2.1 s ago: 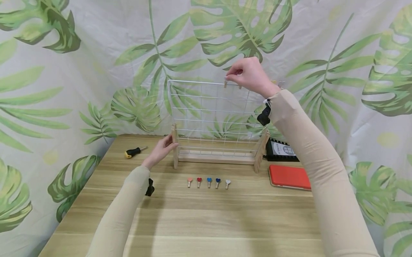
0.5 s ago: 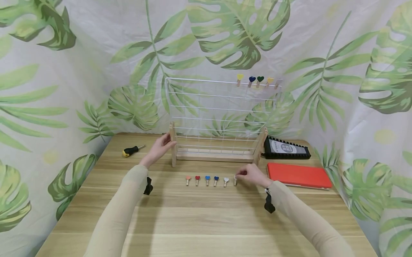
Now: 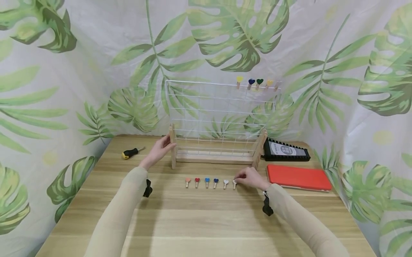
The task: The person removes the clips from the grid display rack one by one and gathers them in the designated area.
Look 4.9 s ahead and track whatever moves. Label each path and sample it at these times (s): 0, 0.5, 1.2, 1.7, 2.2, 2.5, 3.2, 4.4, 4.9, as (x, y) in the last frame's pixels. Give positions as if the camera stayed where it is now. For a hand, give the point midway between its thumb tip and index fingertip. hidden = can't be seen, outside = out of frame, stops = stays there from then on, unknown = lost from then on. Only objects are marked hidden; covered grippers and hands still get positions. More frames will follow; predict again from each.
yellow heart clip: (239, 81) (239, 81) (238, 82) (239, 80) (242, 101) (243, 142) (243, 183) stops
right hand: (227, 179) (234, 123) (231, 79) (232, 76) (236, 99) (236, 141) (236, 178) (250, 110) (246, 78)

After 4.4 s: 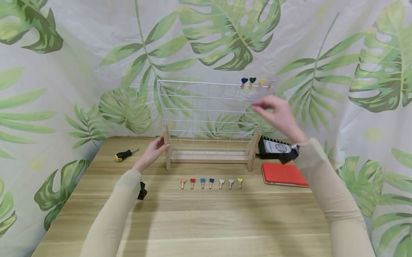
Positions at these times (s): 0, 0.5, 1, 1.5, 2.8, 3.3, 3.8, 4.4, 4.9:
dark blue heart clip: (244, 82) (244, 82) (243, 83) (241, 79) (189, 197) (185, 202) stops
right hand: (244, 109) (239, 77) (236, 79) (234, 77) (181, 193) (177, 197) (188, 170) (247, 74) (245, 80)

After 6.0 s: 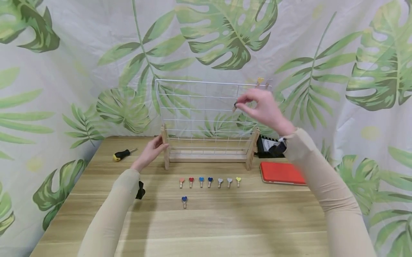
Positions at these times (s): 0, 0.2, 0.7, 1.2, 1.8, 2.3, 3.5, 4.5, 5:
green heart clip: (235, 107) (225, 132) (203, 183) (195, 199) stops
golden yellow heart clip: (259, 83) (259, 83) (259, 83) (259, 83) (259, 83) hidden (260, 77) (209, 185) (204, 199)
right hand: (228, 105) (218, 131) (197, 180) (188, 195) (191, 183) (247, 87) (254, 75) (203, 185) (197, 194)

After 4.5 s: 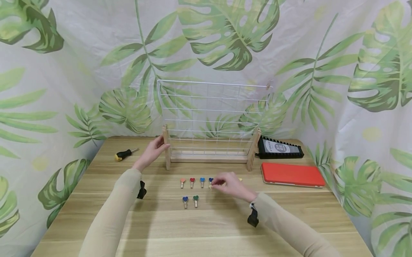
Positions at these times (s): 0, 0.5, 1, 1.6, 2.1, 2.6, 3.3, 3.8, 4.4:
golden yellow heart clip: (210, 186) (205, 199) stops
pale pink heart clip: (269, 85) (269, 85) (269, 85) (269, 85) (269, 85) (269, 85) (264, 96) (235, 159) (218, 199)
right hand: (204, 185) (198, 195) (200, 189) (258, 90) (261, 81) (262, 80) (257, 93) (228, 157) (210, 194)

